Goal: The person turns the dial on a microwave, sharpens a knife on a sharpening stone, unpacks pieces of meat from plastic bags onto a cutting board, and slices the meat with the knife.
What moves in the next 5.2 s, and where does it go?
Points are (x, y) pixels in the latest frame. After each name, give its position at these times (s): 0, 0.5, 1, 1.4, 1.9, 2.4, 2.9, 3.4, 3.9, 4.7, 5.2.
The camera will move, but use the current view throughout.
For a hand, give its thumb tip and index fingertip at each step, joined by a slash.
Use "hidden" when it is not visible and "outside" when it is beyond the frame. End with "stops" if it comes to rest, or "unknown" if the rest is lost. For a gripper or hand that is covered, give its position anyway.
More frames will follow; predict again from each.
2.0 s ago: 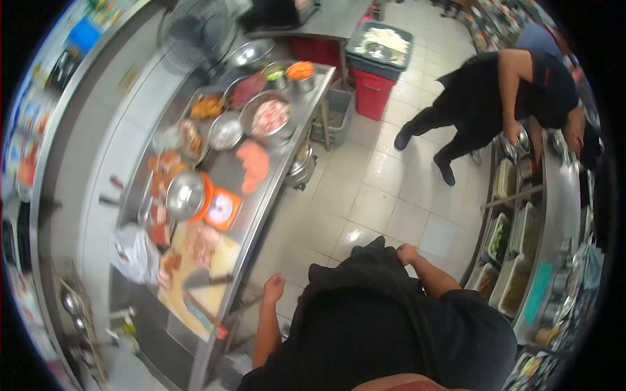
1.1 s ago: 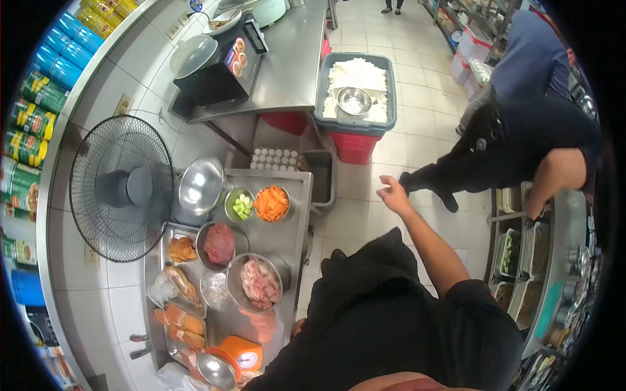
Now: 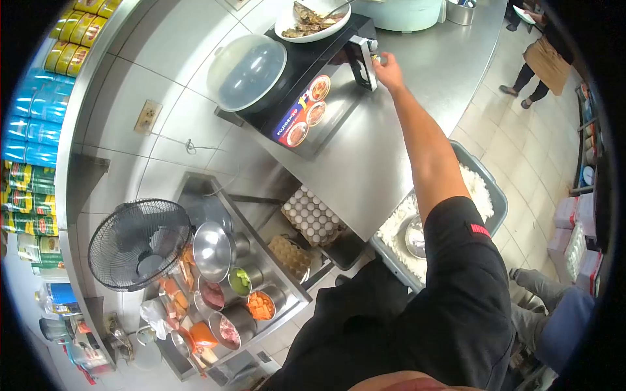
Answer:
right hand: (373, 60)/(382, 56) (372, 57)/(379, 59) (372, 55)/(379, 55) (371, 49)/(372, 55) (371, 54)/(378, 56) (370, 48)/(370, 55) (369, 57)/(378, 54) (370, 52)/(374, 56) (368, 60)/(374, 52) (367, 59)/(376, 56) (369, 50)/(368, 56)

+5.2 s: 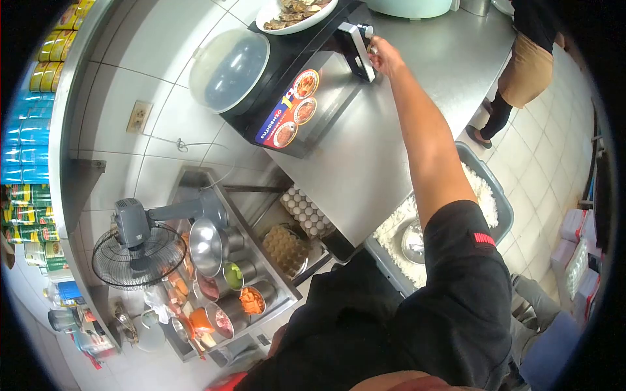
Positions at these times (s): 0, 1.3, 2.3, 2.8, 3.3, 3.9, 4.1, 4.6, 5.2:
large kitchen knife with dark handle: hidden (196, 337) (196, 337) (195, 339) (190, 344) (199, 359) (191, 349) (196, 359) (192, 355)
left hand: (294, 330)/(292, 324) (298, 349)/(295, 345) (231, 377)/(230, 377) (213, 367)/(210, 365) (203, 360)/(198, 357) stops
right hand: (370, 39)/(369, 45) (214, 287)/(216, 288) (203, 358)/(200, 353) (202, 350)/(197, 343) (193, 353)/(196, 353) (204, 368)/(200, 364) (197, 361)/(195, 358) (199, 368)/(198, 365) (197, 366)/(196, 363)

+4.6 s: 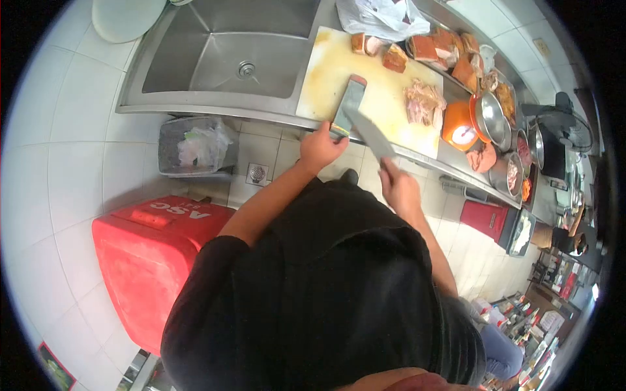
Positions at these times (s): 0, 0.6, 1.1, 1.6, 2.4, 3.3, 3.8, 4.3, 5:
large kitchen knife with dark handle: (372, 137) (374, 123) (335, 116) (346, 85) (382, 132) (350, 89) (338, 116) (407, 113) (483, 171)
right hand: (382, 169)/(384, 157) (384, 161)/(385, 149) (354, 142)/(355, 128) (360, 121)/(361, 111) (391, 163)/(392, 150) (362, 126)/(363, 115) (362, 140)/(362, 127) (423, 148)/(415, 143) (477, 187)/(469, 192)

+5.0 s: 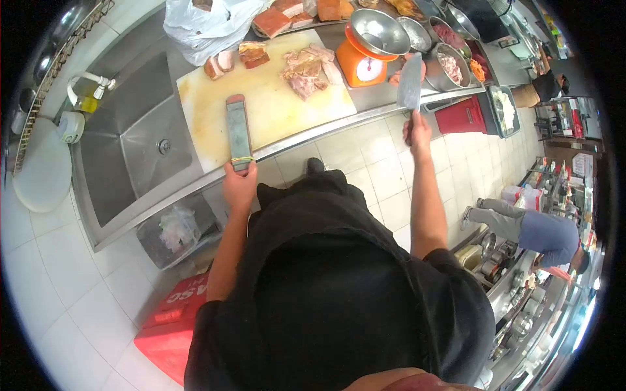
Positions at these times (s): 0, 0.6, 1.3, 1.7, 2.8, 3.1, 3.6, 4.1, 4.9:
large kitchen knife with dark handle: (410, 90) (415, 80) (429, 131) (281, 144) (256, 132) (261, 137) (247, 102) (237, 105) (254, 132)
pink cloth: (398, 76) (409, 75) (415, 83) stops
right hand: (414, 110)/(409, 121) (425, 93)/(425, 104) (441, 149)/(440, 162) (310, 157)/(316, 168) (282, 133)/(293, 138) (283, 145)/(298, 149) (268, 117)/(281, 123) (260, 111)/(269, 116) (272, 140)/(287, 132)

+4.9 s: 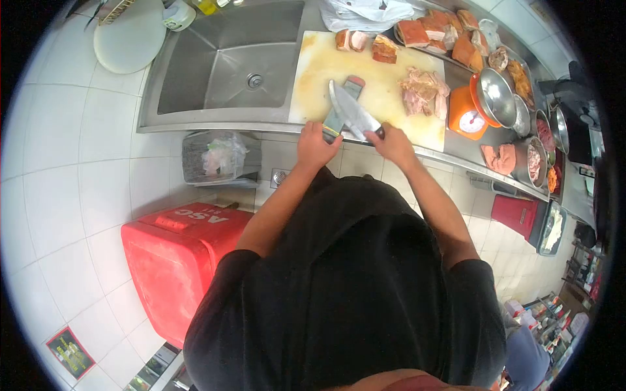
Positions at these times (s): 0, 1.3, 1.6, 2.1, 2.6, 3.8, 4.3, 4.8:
large kitchen knife with dark handle: (355, 114) (354, 118) (393, 96) (405, 125) (414, 119) (411, 103) (412, 80) outside
sharpening stone with red base: (341, 109) (337, 106) (332, 111) (313, 106) (295, 75) outside stops
white plastic bag of meat: (364, 14) (364, 14) (364, 14) (364, 14) (364, 14) outside (368, 2) (356, 3)
left hand: (339, 137)/(323, 127) (343, 138)/(326, 124) (337, 130)/(331, 134) (312, 117)/(332, 125) (296, 85)/(305, 91) outside outside outside
right hand: (368, 130)/(382, 131) (374, 132)/(384, 131) (406, 120)/(411, 123) (418, 149)/(422, 150) (423, 143)/(428, 149) (410, 127)/(414, 140) (406, 103)/(408, 114) outside

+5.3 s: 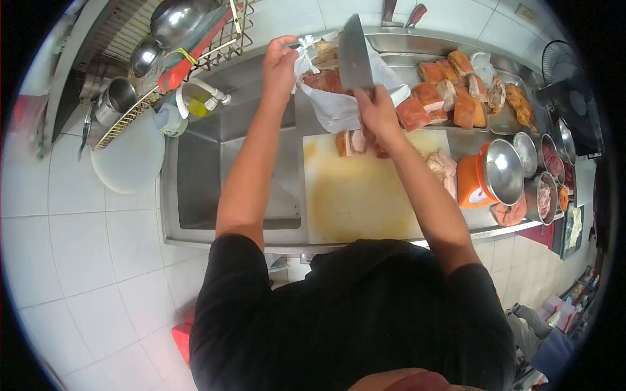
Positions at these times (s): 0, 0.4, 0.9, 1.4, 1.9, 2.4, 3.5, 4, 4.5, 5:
large kitchen knife with dark handle: (355, 61) (306, 174) (299, 121) (327, 186) (306, 198) (361, 181) (408, 197) (410, 198) (409, 189) (400, 174)
white plastic bag of meat: (337, 90) (349, 84) (349, 75) (351, 84) stops
knotted scrap of white plastic: (305, 54) (279, 79) (264, 100) (185, 266) hidden hidden hidden hidden hidden hidden
plastic-wrapped slab of pork: (326, 81) (326, 81) (326, 81) (326, 81) (326, 81) (326, 81) (326, 81) (349, 82) (368, 93) (380, 131)
left hand: (296, 52)/(295, 39) (268, 79)/(270, 66) (245, 99)/(247, 87) (180, 269)/(175, 262) (197, 271)/(192, 270) (222, 196)/(216, 190) (326, 57)/(310, 67) (324, 62)/(316, 83) (348, 89)/(335, 79) (356, 157)/(352, 128)
right hand: (356, 94)/(363, 98) (326, 195)/(334, 194) (311, 123)/(320, 118) (350, 208)/(357, 208) (334, 219)/(338, 217) (378, 217)/(384, 217) (415, 233)/(421, 230) (416, 234)/(422, 233) (415, 224)/(420, 226) (407, 204)/(410, 206)

